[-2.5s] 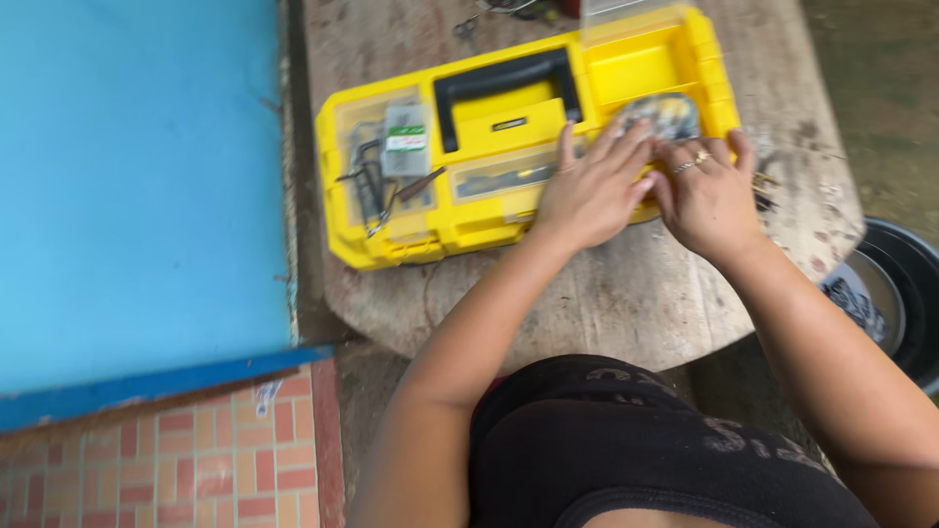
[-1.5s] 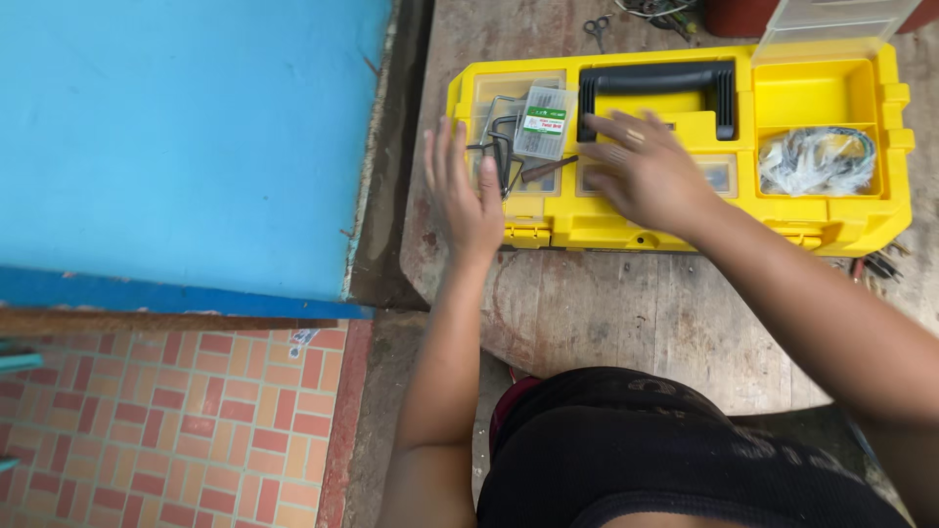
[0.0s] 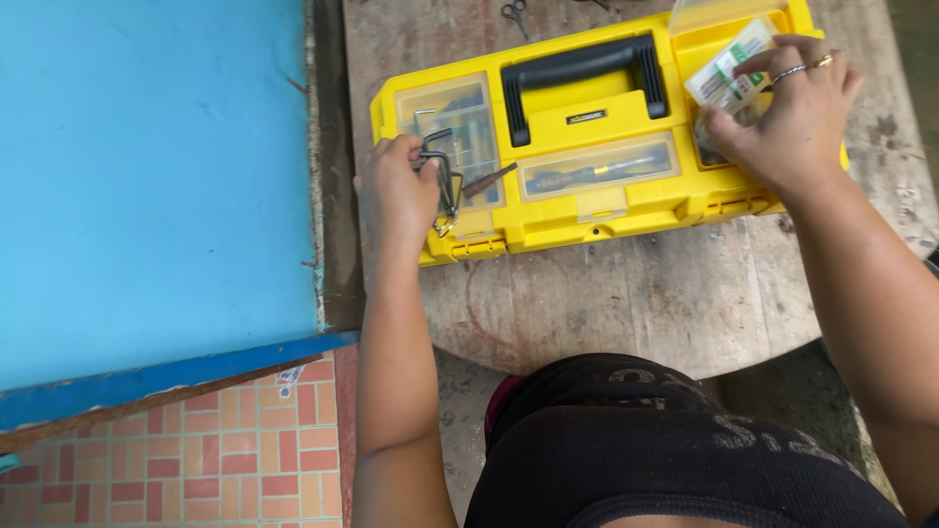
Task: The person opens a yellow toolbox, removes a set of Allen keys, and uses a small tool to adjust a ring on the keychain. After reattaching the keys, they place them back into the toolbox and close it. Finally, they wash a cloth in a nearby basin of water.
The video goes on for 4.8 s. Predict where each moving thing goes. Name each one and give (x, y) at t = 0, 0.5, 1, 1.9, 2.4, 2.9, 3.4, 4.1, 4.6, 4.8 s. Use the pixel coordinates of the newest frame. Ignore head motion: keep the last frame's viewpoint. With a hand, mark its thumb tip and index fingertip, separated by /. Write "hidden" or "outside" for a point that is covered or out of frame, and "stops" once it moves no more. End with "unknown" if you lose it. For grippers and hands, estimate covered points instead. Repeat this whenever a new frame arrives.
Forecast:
Allen key set on a ring: (442, 179) (511, 158) stops
small clear case with green label: (737, 69) (713, 56) (805, 48) stops
small brown pointed tool: (487, 180) (487, 180) (487, 180) (487, 180) (487, 180) (487, 180) (487, 180) (487, 180) (604, 100) outside
left hand: (434, 163)/(420, 142) (568, 171)/(557, 137) (725, 270)/(749, 230) (628, 218)/(625, 162) (501, 201)/(473, 179) (528, 186)/(495, 160) (514, 176)/(493, 154) stops
right hand: (730, 121)/(756, 88) (695, 74)/(722, 63) (838, 250)/(868, 244) (678, 208)/(678, 169) (609, 175)/(584, 154) (542, 149)/(530, 136) (833, 9)/(826, 9) (667, 77)/(663, 72) (644, 93)/(617, 92) (800, 5)/outside

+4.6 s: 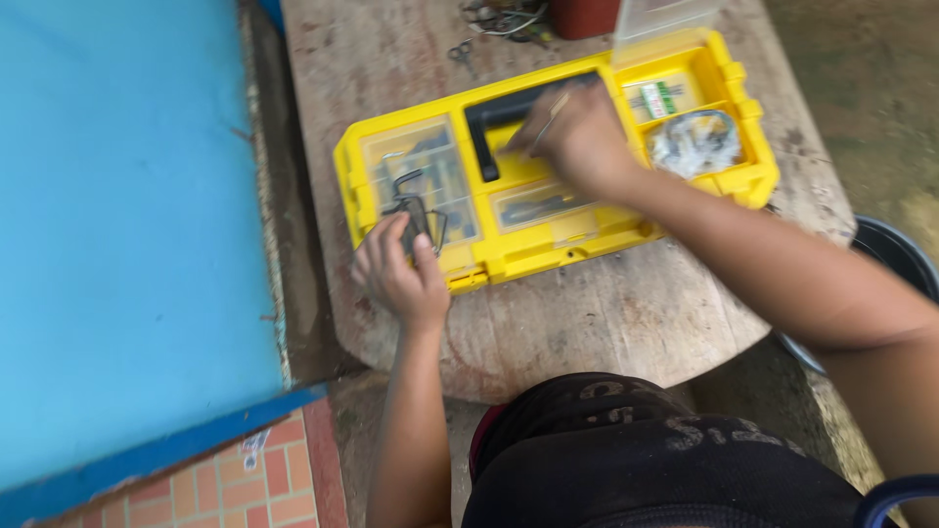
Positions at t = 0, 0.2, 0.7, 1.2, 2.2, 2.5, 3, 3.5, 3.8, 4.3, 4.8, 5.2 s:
small clear case with green label: (657, 100) (657, 100) (657, 100) (657, 100) (671, 102) (678, 100) (673, 86) (637, 51) (675, 72) (676, 99) stops
small brown pointed tool: (509, 150) (659, 47) (634, 75) (625, 81) (743, 34) (743, 32) (777, 12) hidden hidden hidden (707, 44) (695, 89)
thin metal pin: hidden hidden hidden hidden hidden hidden hidden (641, 121) (747, 35) (722, 65) (630, 83) (663, 95)
left hand: (423, 234)/(406, 215) (419, 234)/(404, 215) (414, 238)/(401, 220) (468, 200)/(441, 175) (650, 109)/(642, 103) (646, 111)/(646, 97) (650, 99)/(656, 84) (619, 65)/(619, 37) (651, 82)/(658, 64) (654, 87)/(668, 79) (621, 91)/(621, 93) (643, 101)/(650, 98)
right hand: (540, 144)/(515, 144) (663, 55)/(657, 46) (653, 74)/(652, 63) (667, 91)/(622, 81) (745, 43)/(756, 36) (741, 41)/(753, 33) (779, 6)/outside (669, 113)/(665, 110) (772, 36)/(768, 31) (753, 64)/(748, 60) (709, 50)/(686, 35) (694, 63)/(686, 51)

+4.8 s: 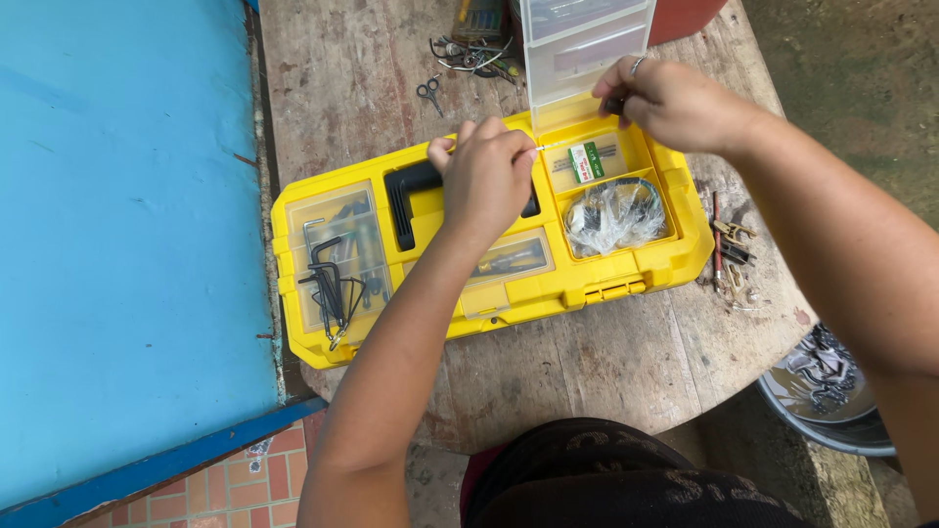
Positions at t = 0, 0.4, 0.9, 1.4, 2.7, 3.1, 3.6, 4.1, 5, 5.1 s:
Allen key set on a ring: (332, 290) (332, 290) (332, 290) (332, 290) (320, 292) (338, 311) (464, 331) (610, 371) (597, 407) (596, 405)
small brown pointed tool: (615, 106) (617, 144) (627, 143) hidden (646, 120) stops
thin metal pin: (538, 147) (573, 157) (579, 153) (585, 150) hidden hidden hidden hidden hidden hidden
left hand: (529, 155)/(530, 156) (554, 163)/(560, 160) (560, 160)/(564, 163) (573, 155)/(574, 153) (358, 335)/(330, 324) (325, 304)/(331, 303) (436, 307)/(466, 304) (588, 305)/(612, 315) (609, 324)/(627, 332) (605, 320)/(624, 331)
right hand: (619, 111)/(597, 95) (615, 118)/(608, 104) (635, 138)/(629, 116) (605, 151)/(602, 138) (370, 297)/(333, 289) (358, 295)/(355, 289) (511, 301)/(508, 292) (632, 342)/(635, 308) (678, 367)/(682, 321) (682, 368)/(688, 320)

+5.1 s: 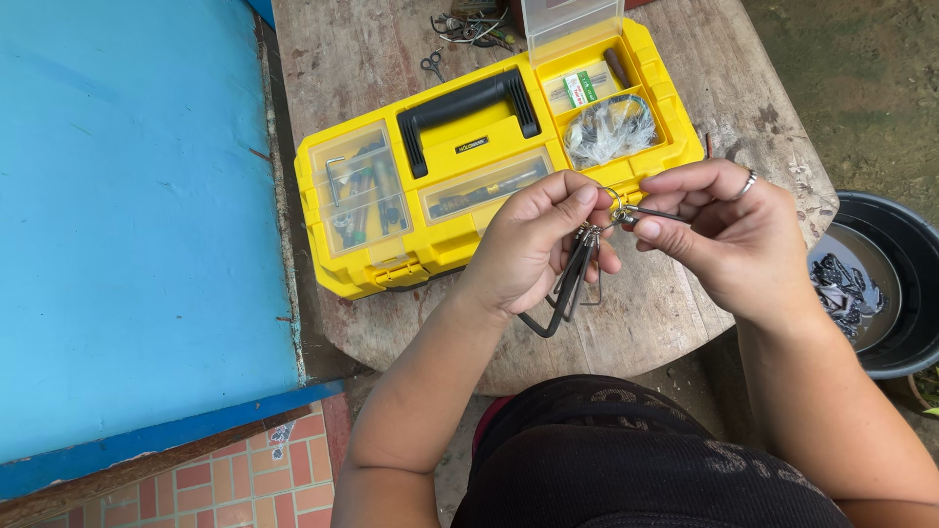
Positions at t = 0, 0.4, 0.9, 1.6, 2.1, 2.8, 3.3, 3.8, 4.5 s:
Allen key set on a ring: (578, 264) (578, 265) (592, 236) (574, 241) (588, 243) (599, 218) (599, 239) (607, 250) (592, 263)
left hand: (581, 191)/(600, 203) (586, 195)/(608, 208) (598, 193)/(612, 203) (579, 186)/(593, 204) (580, 200)/(600, 206) (589, 205)/(605, 173) (600, 210)/(615, 201) (598, 187)/(609, 208) (592, 190)/(611, 205)
right hand: (652, 227)/(654, 185) (659, 221)/(655, 193) (637, 244)/(638, 182) (629, 233)/(619, 212) (625, 218)/(626, 207) (622, 208)/(624, 205) (650, 205)/(645, 205) (651, 237)/(640, 198) (658, 227)/(658, 209)

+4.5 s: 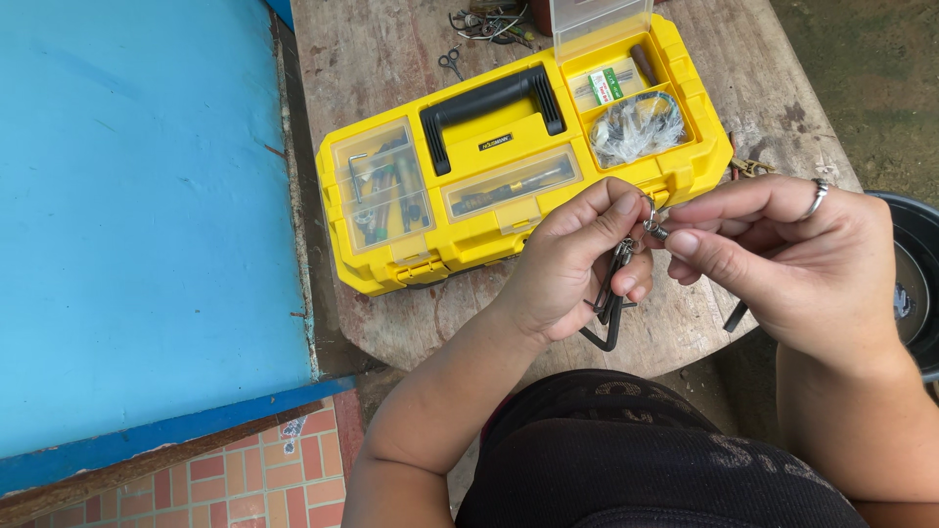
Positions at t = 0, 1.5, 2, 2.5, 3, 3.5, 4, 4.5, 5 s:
Allen key set on a ring: (619, 273) (618, 279) (621, 276) (642, 254) (643, 245) (655, 235) (655, 237) (655, 242) (641, 229)
left hand: (621, 197)/(640, 213) (626, 206)/(636, 224) (627, 204)/(641, 217) (635, 218)/(655, 219) (648, 218)/(649, 211) (657, 214)/(655, 212) (654, 217)/(648, 214) (658, 214)/(650, 217) (638, 193)/(636, 202)
right hand: (688, 238)/(689, 220) (674, 265)/(667, 234) (673, 265)/(665, 240) (691, 237)/(670, 218) (699, 228)/(680, 212) (676, 247)/(677, 190) (686, 243)/(693, 172) (674, 256)/(678, 169) (694, 228)/(694, 180)

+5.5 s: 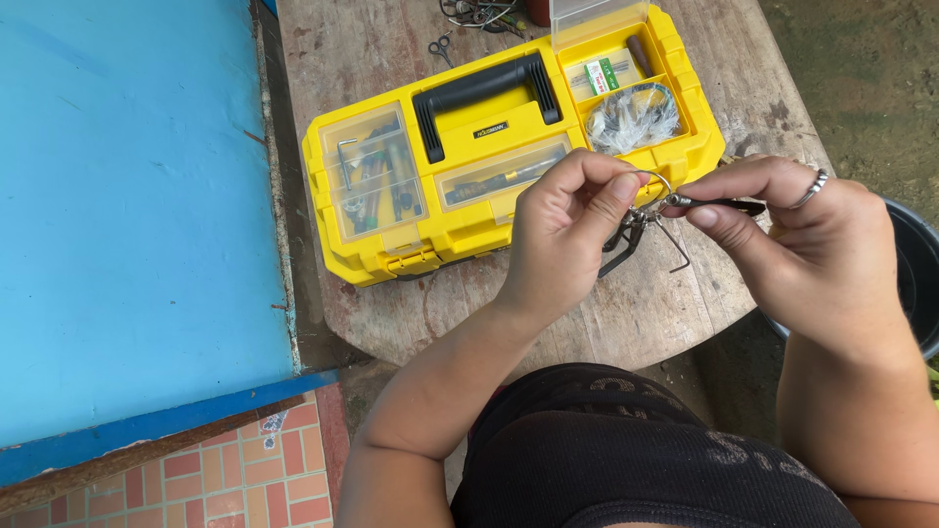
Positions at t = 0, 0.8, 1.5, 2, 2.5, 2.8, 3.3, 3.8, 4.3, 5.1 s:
Allen key set on a ring: (643, 223) (655, 241) (656, 256) (654, 266) (652, 271) (653, 271) (647, 266) (648, 265) (640, 268) (623, 270)
left hand: (634, 184)/(640, 196) (644, 192)/(649, 196) (651, 200)/(662, 210) (655, 206)/(666, 220) (652, 210)/(666, 225) (651, 211)/(667, 228) (648, 212)/(662, 223) (651, 214)/(659, 225) (653, 220)/(660, 227) (647, 214)/(654, 224)
right hand: (694, 213)/(690, 193) (687, 235)/(695, 214) (703, 211)/(701, 204) (718, 216)/(690, 217) (734, 231)/(697, 223) (732, 242)/(700, 233) (719, 254)/(688, 235) (722, 243)/(693, 224) (713, 250)/(686, 230) (696, 247)/(666, 243)

